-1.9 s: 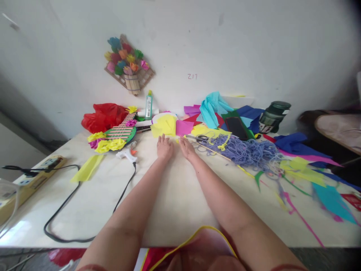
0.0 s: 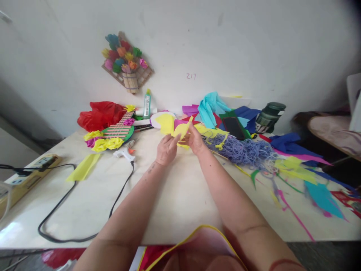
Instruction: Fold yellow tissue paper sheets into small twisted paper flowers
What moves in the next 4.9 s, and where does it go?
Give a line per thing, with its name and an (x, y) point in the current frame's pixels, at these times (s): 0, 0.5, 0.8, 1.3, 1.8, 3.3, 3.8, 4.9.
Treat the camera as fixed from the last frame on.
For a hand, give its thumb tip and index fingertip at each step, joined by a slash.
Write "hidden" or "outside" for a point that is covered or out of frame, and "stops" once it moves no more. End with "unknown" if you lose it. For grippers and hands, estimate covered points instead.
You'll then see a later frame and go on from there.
yellow tissue paper square: (183, 130) (181, 133) (175, 142) (179, 145) (180, 155) (180, 156) (180, 156) (179, 159)
left hand: (175, 143)/(180, 135) (166, 138)/(165, 131) (166, 137)/(168, 137) (168, 139)/(170, 142) (167, 140)/(172, 144) (171, 147)/(174, 143) (171, 147)/(173, 145) (176, 150)/(174, 151)
right hand: (191, 124)/(181, 128) (185, 133)/(183, 131) (180, 137)/(177, 138) (184, 139)/(184, 141) (183, 146)/(183, 147) (184, 146)/(180, 142) (183, 142)/(181, 144) (179, 145)/(182, 148)

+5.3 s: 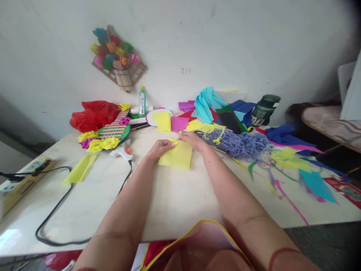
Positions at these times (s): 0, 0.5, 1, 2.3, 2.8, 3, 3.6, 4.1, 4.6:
left hand: (175, 146)/(173, 148) (175, 145)/(174, 148) (174, 145)/(174, 147) (174, 143)/(171, 145) (168, 138)/(168, 142) stops
right hand: (177, 136)/(179, 143) (176, 141)/(179, 144) (176, 142)/(180, 144) (176, 136)/(177, 140) (175, 141)/(175, 141) (175, 141)/(176, 142) (176, 142)/(176, 143) (176, 142)/(171, 139) (178, 144)/(171, 142)

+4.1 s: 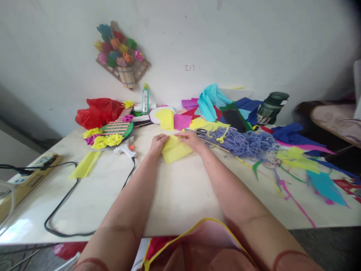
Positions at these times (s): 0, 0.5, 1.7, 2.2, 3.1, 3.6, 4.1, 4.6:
yellow tissue paper square: (176, 150) (175, 151) (176, 151) (176, 152) (177, 153) (175, 152) (173, 142) (175, 142)
left hand: (170, 138)/(169, 140) (169, 137)/(168, 140) (171, 137)/(170, 140) (173, 138)/(170, 142) (174, 139)/(171, 143) (173, 139)/(171, 141) (166, 132)/(164, 135) (168, 133)/(165, 140)
right hand: (179, 139)/(174, 136) (181, 141)/(173, 140) (175, 138)/(184, 143) (176, 139)/(185, 142) (176, 140)/(182, 144) (176, 139)/(182, 143) (178, 133)/(177, 136) (177, 139)/(175, 138)

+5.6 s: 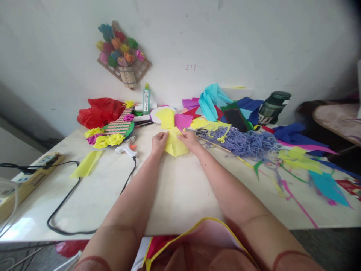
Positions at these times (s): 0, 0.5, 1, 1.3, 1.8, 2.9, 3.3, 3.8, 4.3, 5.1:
yellow tissue paper square: (175, 144) (175, 145) (174, 146) (174, 146) (174, 146) (176, 148) (177, 149) stops
right hand: (178, 136)/(179, 140) (177, 137)/(172, 134) (177, 138)/(172, 136) (178, 140)/(172, 138) (178, 141)/(172, 139) (176, 138)/(176, 140) (176, 138)/(179, 141) stops

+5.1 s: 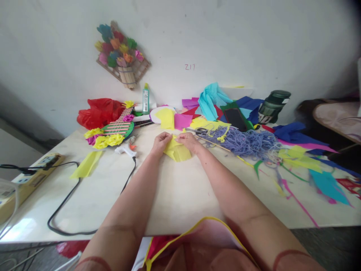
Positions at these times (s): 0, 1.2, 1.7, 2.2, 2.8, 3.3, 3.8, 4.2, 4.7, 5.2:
yellow tissue paper square: (178, 151) (177, 148) (176, 144) (169, 135) (174, 138) (175, 140) (177, 142) (178, 143) (179, 144) (179, 145)
left hand: (173, 136)/(170, 139) (173, 134)/(171, 139) (168, 132)/(167, 137) (156, 130)/(158, 135) (170, 134)/(169, 135) (171, 137)/(169, 138) (173, 139)/(171, 139) stops
right hand: (175, 140)/(179, 143) (177, 138)/(181, 142) (179, 132)/(177, 136) (171, 139)/(172, 139) (179, 138)/(179, 138) (181, 139)/(181, 139) (182, 140)/(182, 140) stops

